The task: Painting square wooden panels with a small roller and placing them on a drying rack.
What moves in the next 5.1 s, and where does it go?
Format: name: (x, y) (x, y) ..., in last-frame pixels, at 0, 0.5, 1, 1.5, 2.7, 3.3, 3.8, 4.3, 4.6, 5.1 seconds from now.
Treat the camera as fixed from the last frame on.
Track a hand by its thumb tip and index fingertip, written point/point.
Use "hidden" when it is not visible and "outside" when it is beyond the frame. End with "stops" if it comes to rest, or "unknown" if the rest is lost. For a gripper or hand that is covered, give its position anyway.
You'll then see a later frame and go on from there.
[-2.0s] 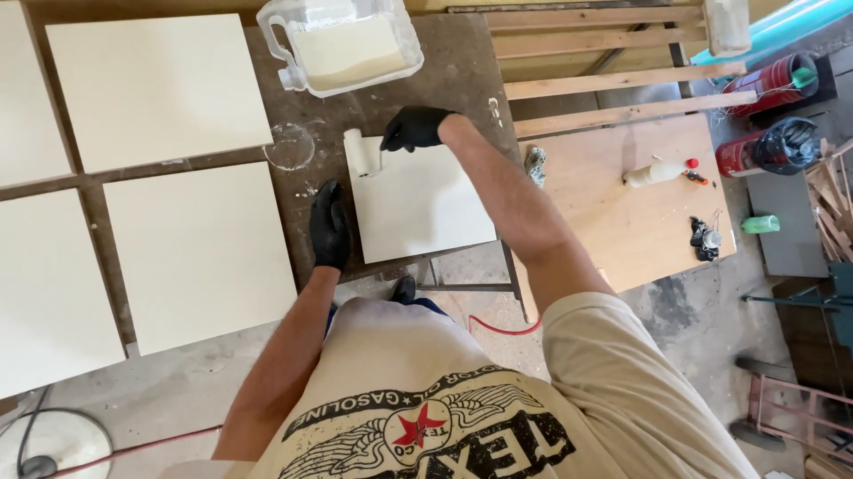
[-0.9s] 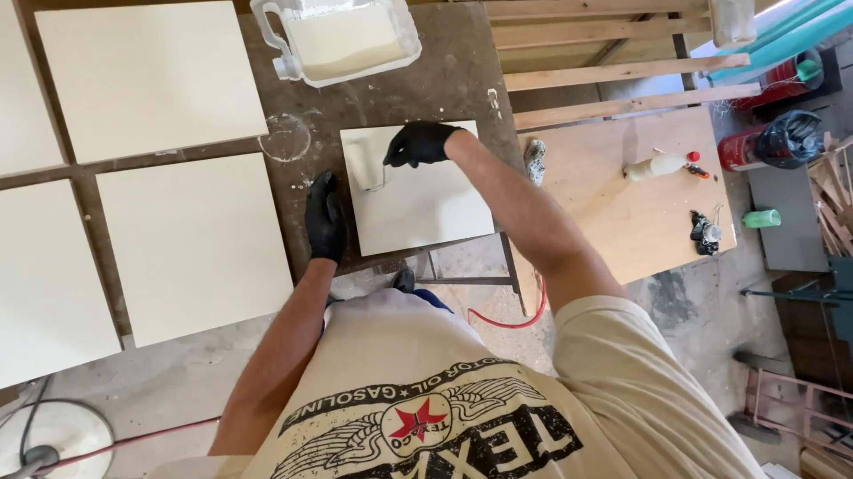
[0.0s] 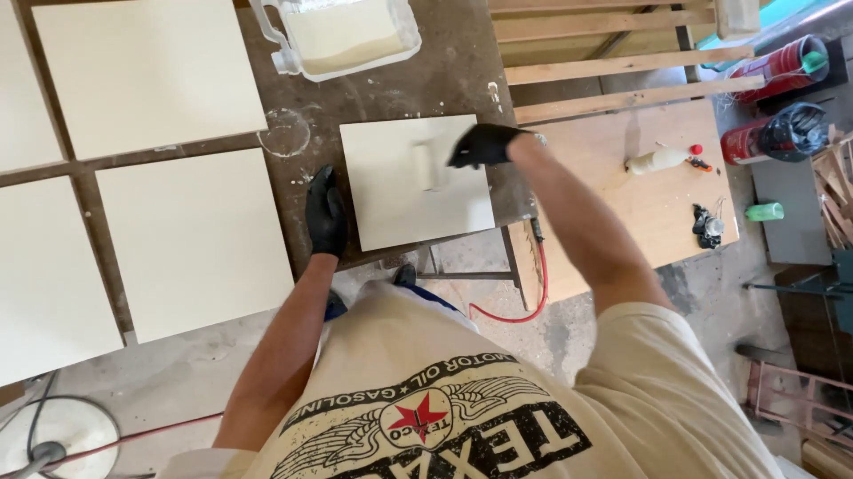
small white paint roller: (428, 165) (450, 176) (459, 182) (475, 190) (399, 242) (405, 232) (389, 223) (374, 216) (458, 198) (470, 193)
left hand: (329, 189)/(321, 168) (326, 188)/(318, 169) (329, 188)/(321, 169) (329, 188)/(322, 170) (321, 188)/(319, 171) (329, 192)/(325, 173) (315, 185)/(318, 170) (327, 189)/(321, 171) (309, 188)/(312, 174) (314, 186)/(318, 172)
right hand: (451, 170)/(455, 169) (471, 179)/(474, 177) (480, 188)/(485, 190) (490, 196)/(492, 194) (433, 238)/(431, 235) (433, 230)/(432, 229) (421, 223)/(421, 221) (403, 212)/(406, 209) (486, 200)/(485, 198) (489, 194)/(494, 194)

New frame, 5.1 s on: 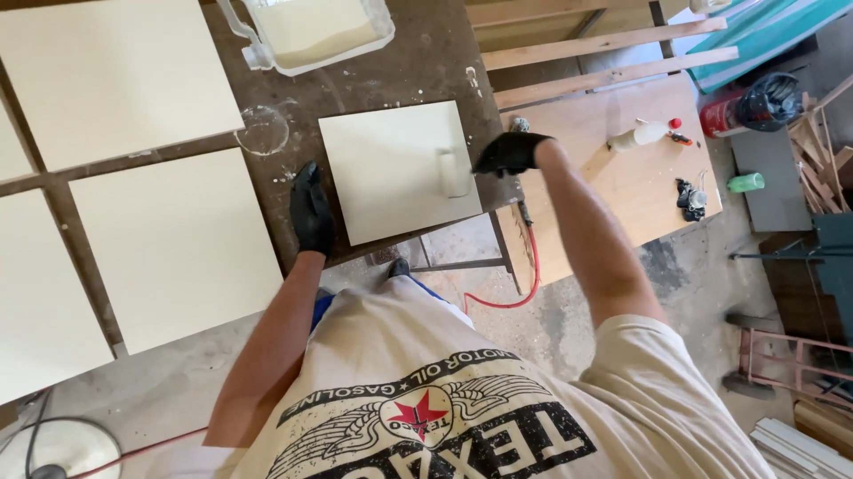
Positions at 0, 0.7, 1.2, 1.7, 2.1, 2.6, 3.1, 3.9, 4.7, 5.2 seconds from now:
small white paint roller: (453, 173) (352, 174) (349, 162) (356, 154) (429, 135) (431, 129) (439, 122) (358, 124) (460, 118) (449, 108)
right hand: (472, 172)/(477, 173) (384, 168)/(391, 169) (384, 158)/(392, 160) (394, 148)/(404, 149) (467, 131)/(475, 133) (424, 126)/(432, 127) (475, 122)/(480, 124) (383, 115)/(396, 117) (484, 118)/(488, 119) (458, 133)/(459, 123)

